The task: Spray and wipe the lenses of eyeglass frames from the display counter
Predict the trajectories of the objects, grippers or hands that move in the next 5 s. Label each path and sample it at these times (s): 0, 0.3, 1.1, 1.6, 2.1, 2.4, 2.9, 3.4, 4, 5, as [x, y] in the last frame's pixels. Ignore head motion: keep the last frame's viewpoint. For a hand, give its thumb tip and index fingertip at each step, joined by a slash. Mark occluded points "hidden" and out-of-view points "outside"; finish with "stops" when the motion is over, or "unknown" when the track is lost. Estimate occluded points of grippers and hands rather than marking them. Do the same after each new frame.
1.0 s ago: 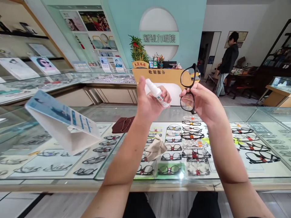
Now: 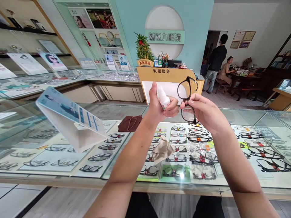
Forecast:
black round-frame eyeglasses: [187, 101] [186, 104] [194, 94] [194, 95] [194, 95] [193, 95] [195, 94] [196, 93] [204, 89] [200, 93]
small white spray bottle: [164, 98] [171, 99] [174, 102] [164, 106] [163, 112] [163, 113] [170, 117] [170, 117] hidden hidden
beige cleaning cloth: [162, 150] [162, 150] [162, 150] [162, 150] [162, 150] [162, 150] [162, 152] [167, 147] [188, 108] [192, 109]
left hand: [163, 81]/[176, 105] [172, 83]/[172, 107] [176, 87]/[175, 108] [167, 109]/[165, 108] [167, 115]/[165, 113] [168, 117]/[164, 113] [163, 143]/[157, 138] [166, 140]/[161, 139] [180, 92]/[184, 94] [189, 99]/[190, 99]
right hand: [186, 100]/[191, 103] [184, 103]/[188, 105] [194, 92]/[197, 96] [193, 92]/[196, 97] [193, 92]/[197, 96] [193, 92]/[197, 97] [194, 89]/[199, 96] [195, 88]/[200, 95] [203, 84]/[207, 92] [198, 92]/[204, 97]

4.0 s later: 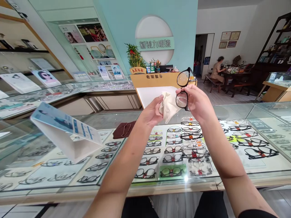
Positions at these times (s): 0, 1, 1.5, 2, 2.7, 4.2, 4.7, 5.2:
black round-frame eyeglasses: [183, 89] [179, 93] [183, 93] [185, 91] [185, 93] [174, 92] [177, 91] [174, 92]
beige cleaning cloth: [167, 107] [169, 107] [167, 107] [167, 109] [166, 95] [167, 108] [168, 107] [165, 108]
left hand: [165, 94]/[170, 96] [174, 100]/[176, 100] [166, 96]/[171, 99] [171, 98]/[172, 98] [173, 108]/[175, 109] [174, 96]/[175, 96] [179, 104]/[180, 103] [172, 96]/[174, 100]
right hand: [181, 85]/[186, 92] [177, 92]/[184, 96] [180, 91]/[188, 95] [183, 88]/[190, 92] [182, 86]/[186, 91] [170, 93]/[175, 97] [176, 88]/[179, 94] [170, 92]/[173, 98]

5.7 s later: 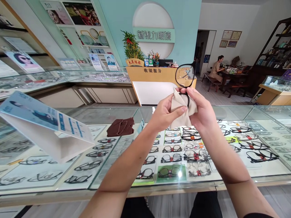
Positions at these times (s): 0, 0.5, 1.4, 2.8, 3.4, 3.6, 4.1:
black round-frame eyeglasses: [185, 88] [185, 89] [180, 104] [177, 107] stops
beige cleaning cloth: [182, 110] [182, 111] [163, 108] [165, 109] [168, 106] stops
left hand: [188, 107]/[186, 97] [179, 95]/[179, 104] [173, 96]/[173, 100] [180, 108]/[172, 99] [172, 89]/[170, 102] [171, 92]/[171, 100] [180, 100]/[171, 99]
right hand: [185, 86]/[184, 92] [182, 88]/[183, 94] [177, 102]/[179, 107] [173, 108]/[178, 111] [171, 110]/[178, 114] [175, 105]/[180, 109] [170, 107]/[177, 111]

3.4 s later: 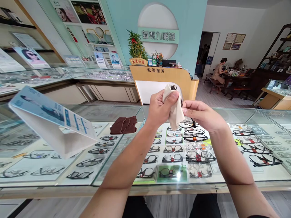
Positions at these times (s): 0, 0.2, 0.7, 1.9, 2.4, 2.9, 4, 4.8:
black round-frame eyeglasses: [183, 109] [184, 107] [182, 107] [189, 99] [193, 106] [184, 88] [184, 79] [182, 78]
beige cleaning cloth: [174, 107] [170, 106] [172, 106] [159, 92] [167, 106] [150, 101] [153, 98] [153, 94]
left hand: [179, 90]/[175, 102] [178, 93]/[176, 100] [186, 101]/[176, 100] [160, 79]/[163, 83] [188, 119]/[180, 82] [175, 100]/[155, 70] [172, 92]/[150, 69] [173, 93]/[154, 69]
right hand: [178, 111]/[183, 114] [181, 106]/[185, 109] [177, 107]/[182, 111] [189, 97]/[191, 101] [193, 103]/[195, 112] [190, 107]/[204, 77] [198, 94]/[215, 64] [194, 92]/[203, 71]

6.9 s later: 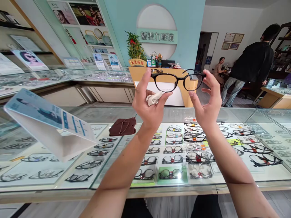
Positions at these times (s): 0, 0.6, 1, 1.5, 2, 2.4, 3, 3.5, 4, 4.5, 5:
black round-frame eyeglasses: [180, 81] [178, 80] [179, 82] [181, 84] [181, 85] [182, 85] [183, 85] [181, 87] [189, 97] [187, 101] [189, 120]
beige cleaning cloth: [154, 99] [154, 96] [155, 97] [156, 98] [157, 98] [159, 97] [158, 99] [154, 100] [166, 119] [167, 121] [168, 132]
left hand: [172, 95]/[148, 72] [171, 95]/[147, 69] [173, 95]/[147, 70] [173, 98]/[149, 70] [175, 100]/[151, 72] [177, 98]/[155, 71] [178, 98]/[155, 73] [176, 100]/[151, 72] [177, 87]/[179, 99] [183, 91]/[178, 102] [190, 107]/[190, 115]
right hand: [192, 92]/[203, 68] [189, 95]/[205, 68] [210, 88]/[204, 74] [211, 85]/[204, 78] [211, 82]/[202, 79] [213, 87]/[202, 76] [211, 85]/[201, 78] [208, 87]/[198, 83] [180, 107]/[178, 87] [181, 107]/[177, 95] [198, 118]/[187, 116]

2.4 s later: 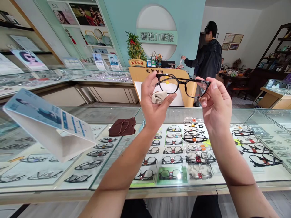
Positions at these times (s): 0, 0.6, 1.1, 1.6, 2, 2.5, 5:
black round-frame eyeglasses: [182, 85] [182, 86] [181, 88] [189, 98] [187, 102] [189, 120] [219, 135]
beige cleaning cloth: [159, 97] [158, 99] [154, 100] [166, 120] [167, 121] [168, 133] hidden
left hand: [177, 99]/[155, 72] [178, 99]/[155, 74] [175, 100]/[151, 73] [177, 88]/[179, 99] [182, 92]/[178, 103] [189, 107]/[189, 115] unknown
right hand: [213, 87]/[202, 76] [211, 86]/[201, 79] [207, 87]/[198, 83] [180, 107]/[178, 87] [180, 108]/[176, 95] [198, 119]/[187, 117] [228, 140]/[224, 140]

